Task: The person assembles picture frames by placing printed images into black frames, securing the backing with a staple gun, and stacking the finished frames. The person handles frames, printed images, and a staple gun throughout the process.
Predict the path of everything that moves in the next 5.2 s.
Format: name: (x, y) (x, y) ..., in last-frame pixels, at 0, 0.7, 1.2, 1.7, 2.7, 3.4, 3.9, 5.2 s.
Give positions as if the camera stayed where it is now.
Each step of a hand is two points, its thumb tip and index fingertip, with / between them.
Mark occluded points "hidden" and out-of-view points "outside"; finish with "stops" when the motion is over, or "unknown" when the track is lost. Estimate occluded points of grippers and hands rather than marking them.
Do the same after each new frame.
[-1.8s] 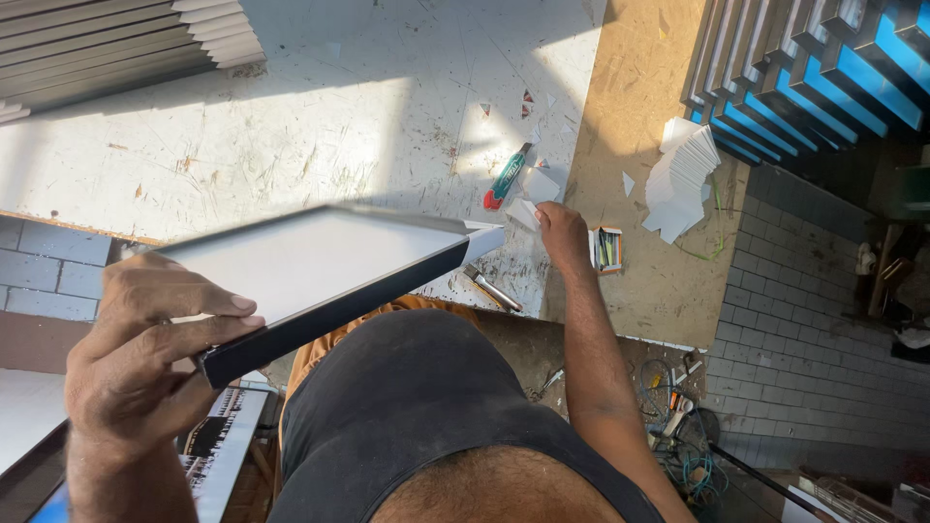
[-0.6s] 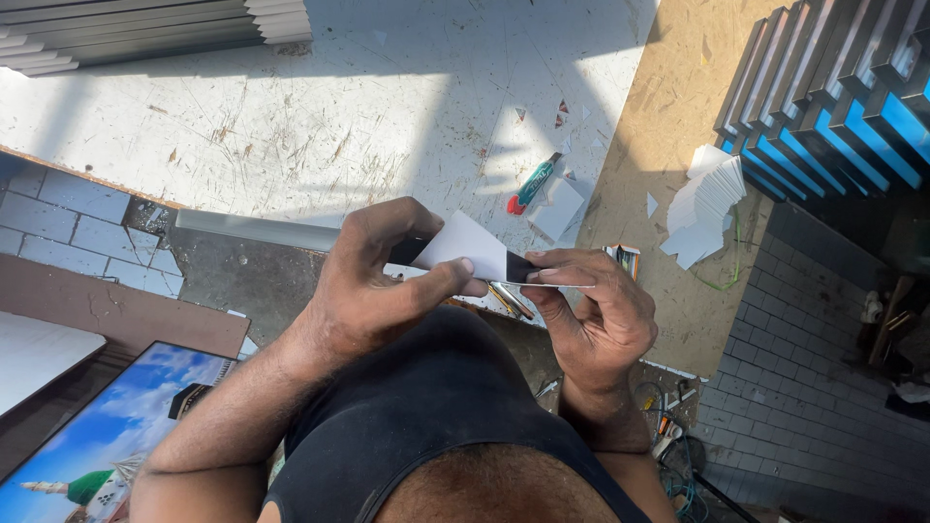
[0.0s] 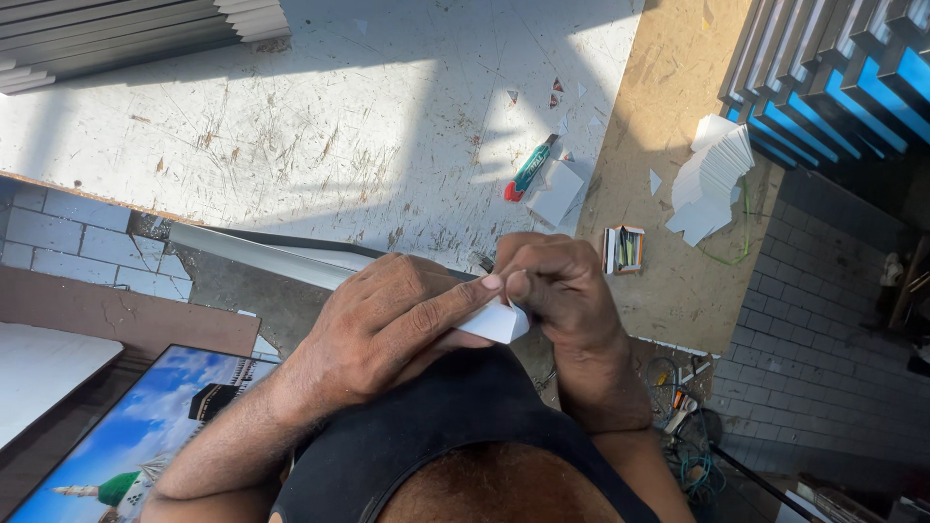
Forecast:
black-framed clock tower picture: (341, 269) (320, 197) (308, 180) (305, 170) (303, 169) (304, 180) (299, 169) (368, 240)
metal stapler: (484, 263) (484, 263) (492, 260) (471, 243) (464, 244) (465, 254) (517, 279) (517, 279)
white card corner protector: (496, 321) (465, 216) (447, 226) hidden hidden hidden (434, 225) hidden
left hand: (478, 340)/(491, 280) (444, 256)/(444, 219) (447, 244)/(440, 239) (449, 246)/(435, 234) (445, 248)/(437, 236) (441, 248)/(435, 228) (220, 265)/(225, 269) (470, 271)/(451, 187)
right hand: (509, 288)/(508, 309) (498, 252)/(521, 235) (476, 273)/(502, 271) (455, 257)/(480, 262) (450, 256)/(471, 260) (453, 255)/(474, 258) (515, 218)/(536, 234) (508, 256)/(544, 238)

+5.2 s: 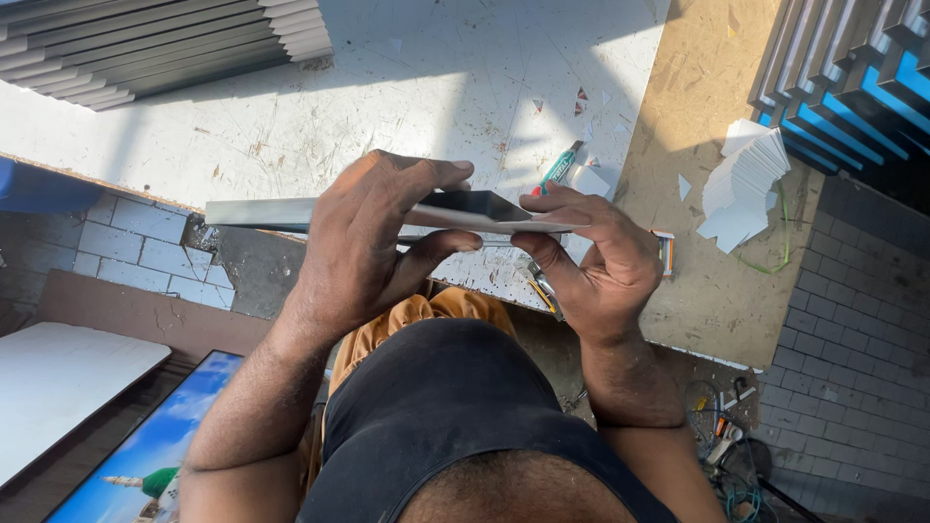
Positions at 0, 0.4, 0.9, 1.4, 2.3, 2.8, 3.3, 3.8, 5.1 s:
black-framed clock tower picture: (392, 221) (390, 223) (402, 248) (369, 232) (340, 165) (343, 171) (343, 177) (343, 179) (339, 163)
metal stapler: (542, 291) hidden hidden hidden (503, 260) (481, 253) (473, 256) (474, 257) (525, 293)
white card corner protector: (487, 221) (445, 213) (486, 265) (471, 266) (450, 231) hidden hidden hidden (466, 220)
left hand: (485, 248)/(464, 166) (467, 243)/(438, 231) (470, 282)/(458, 253) (462, 282)/(463, 244) (454, 248)/(446, 241) (458, 258)/(446, 249) (459, 264)/(449, 250) (463, 266)/(450, 250) (325, 289)/(323, 280)
right hand: (522, 238)/(554, 218) (512, 241)/(530, 223) (505, 276)/(509, 242) (467, 203)/(470, 237) (486, 277)/(515, 280) (467, 271)/(494, 273) (464, 271)/(484, 272) (468, 271)/(485, 272) (516, 211)/(534, 197)

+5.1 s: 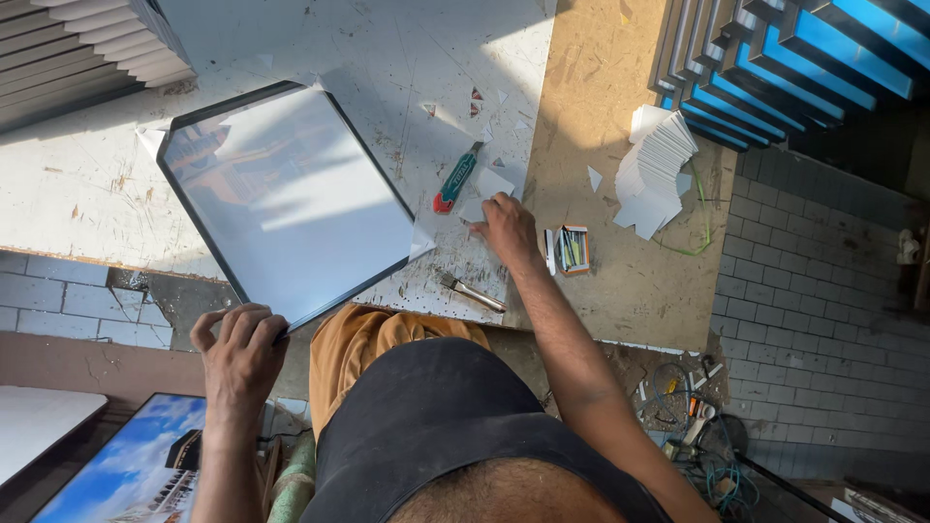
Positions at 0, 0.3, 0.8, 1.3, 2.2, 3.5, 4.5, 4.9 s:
black-framed clock tower picture: (283, 203) (300, 274) (318, 297) (329, 289) (323, 306) (272, 233) stops
metal stapler: (474, 293) (474, 293) (474, 293) (474, 293) (474, 293) (459, 288) (438, 272) (437, 276)
white card corner protector: (311, 83) (328, 192) hidden hidden hidden (135, 218) stops
white card corner protector: (421, 243) (457, 220) (497, 263) hidden hidden (337, 131) (347, 136) (346, 135)
white card corner protector: hidden (488, 215) (533, 162) (437, 283) (441, 319) (407, 246) hidden hidden
left hand: (286, 331)/(282, 324) (243, 357)/(219, 347) (342, 308)/(315, 276) (430, 309)/(386, 250) (440, 344)/(415, 298) (413, 266)/(404, 259) (422, 277)/(410, 266) (420, 277)/(411, 263)
right hand: (472, 226)/(489, 209) (491, 207)/(491, 203) (567, 186)/(566, 183) (474, 288)/(490, 264) (452, 294)/(453, 298) (447, 302)/(473, 294) (429, 281)/(448, 280) (424, 281)/(446, 277)

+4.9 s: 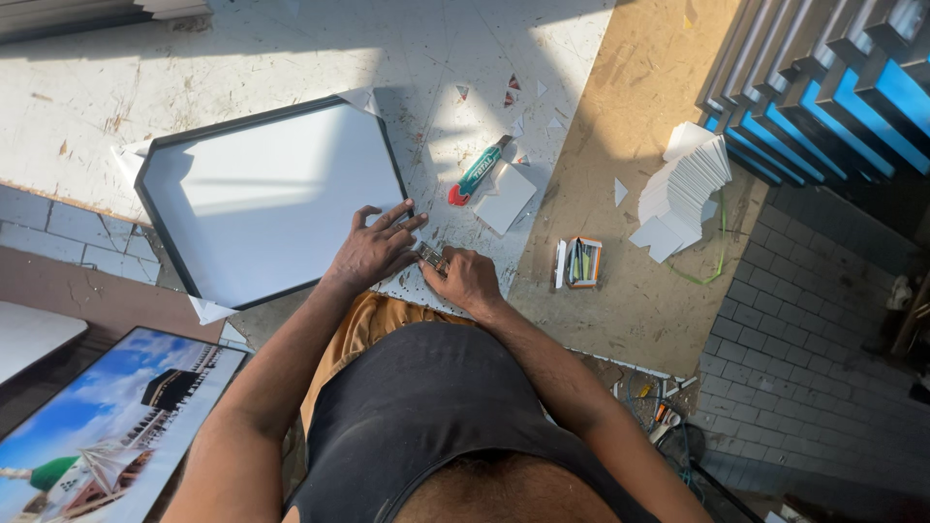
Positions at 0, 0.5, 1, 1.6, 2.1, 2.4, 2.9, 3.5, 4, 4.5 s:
black-framed clock tower picture: (273, 200) (273, 212) (255, 236) outside (138, 224) outside outside outside outside outside
metal stapler: (436, 261) (436, 255) (454, 260) (547, 328) stops
white card corner protector: (131, 160) (134, 168) (127, 180) (304, 164) (488, 147) (477, 32) outside outside outside outside
white card corner protector: (362, 100) (359, 103) (349, 109) (447, 60) outside outside hidden hidden outside hidden
white card corner protector: hidden hidden (407, 241) outside (30, 155) (35, 267) outside outside outside outside
left hand: (420, 261)/(411, 245) (419, 259)/(411, 239) (360, 277)/(348, 261) (207, 231)/(168, 197) (224, 289)/(221, 201) outside outside outside outside (79, 173)/(40, 152)
right hand: (423, 265)/(445, 263) (424, 260)/(443, 260) (437, 276)/(466, 275) (492, 276)/(502, 260) (423, 272)/(417, 247) (491, 212)/(476, 172) outside (280, 110)/(299, 61) (296, 66)/(326, 60) (336, 204)/(359, 157)

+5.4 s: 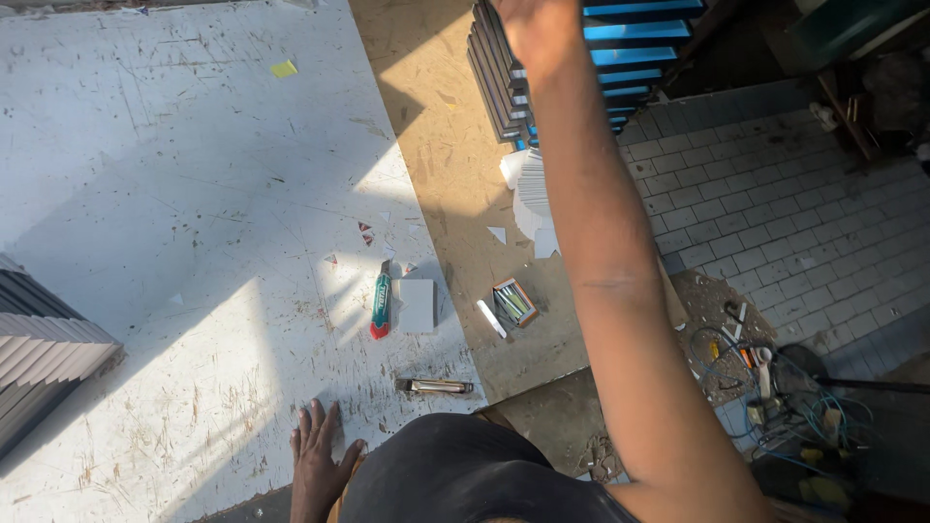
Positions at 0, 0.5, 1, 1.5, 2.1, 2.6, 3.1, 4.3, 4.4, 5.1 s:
black-framed green dome mosque picture: hidden hidden (335, 221) (216, 459) (222, 465) (193, 462) (209, 454) (187, 478) (207, 450) (226, 430)
metal stapler: (434, 386) (434, 386) (434, 386) (434, 386) (434, 386) (434, 386) (434, 386) hidden hidden (393, 388)
white card corner protector: hidden hidden hidden hidden (391, 321) (352, 299) (288, 412) (314, 434) (236, 426) (356, 397)
left hand: (360, 442)/(332, 405) (338, 444)/(322, 417) (224, 404)/(192, 381) (112, 522)/(74, 488) (149, 522)/(105, 499) (217, 460)/(182, 436) (283, 427)/(214, 399) (295, 460)/(268, 426) (236, 453)/(211, 426) (371, 406)/(362, 407)

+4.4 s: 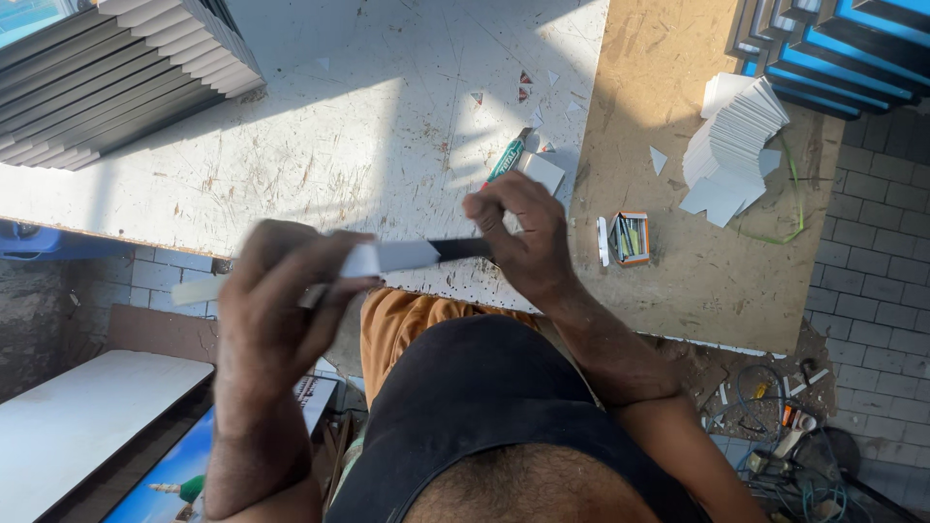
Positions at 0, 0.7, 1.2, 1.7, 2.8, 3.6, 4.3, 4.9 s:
black-framed green dome mosque picture: (356, 266) (334, 218) (338, 225) (342, 226) (327, 280) (333, 310) (357, 310) (345, 295)
metal stapler: hidden (503, 274) (465, 275) (451, 282) (479, 330) stops
white card corner protector: (389, 257) (455, 254) hidden hidden (479, 217) hidden hidden hidden
white card corner protector: hidden hidden hidden hidden (558, 216) (494, 290) (471, 285) (513, 328)
left hand: (379, 282)/(368, 245) (464, 270)/(455, 265) (475, 279)/(460, 270) (478, 281)/(463, 273) (300, 353)/(282, 346) (473, 346)/(421, 274) (472, 322)/(448, 301) (484, 341)/(489, 289)
right hand: (472, 210)/(477, 222) (506, 283)/(533, 277) (489, 283)/(514, 277) (479, 286)/(504, 280) (567, 210)/(570, 206) (555, 296)/(576, 271) (522, 297)/(537, 271) (509, 282)/(504, 302)

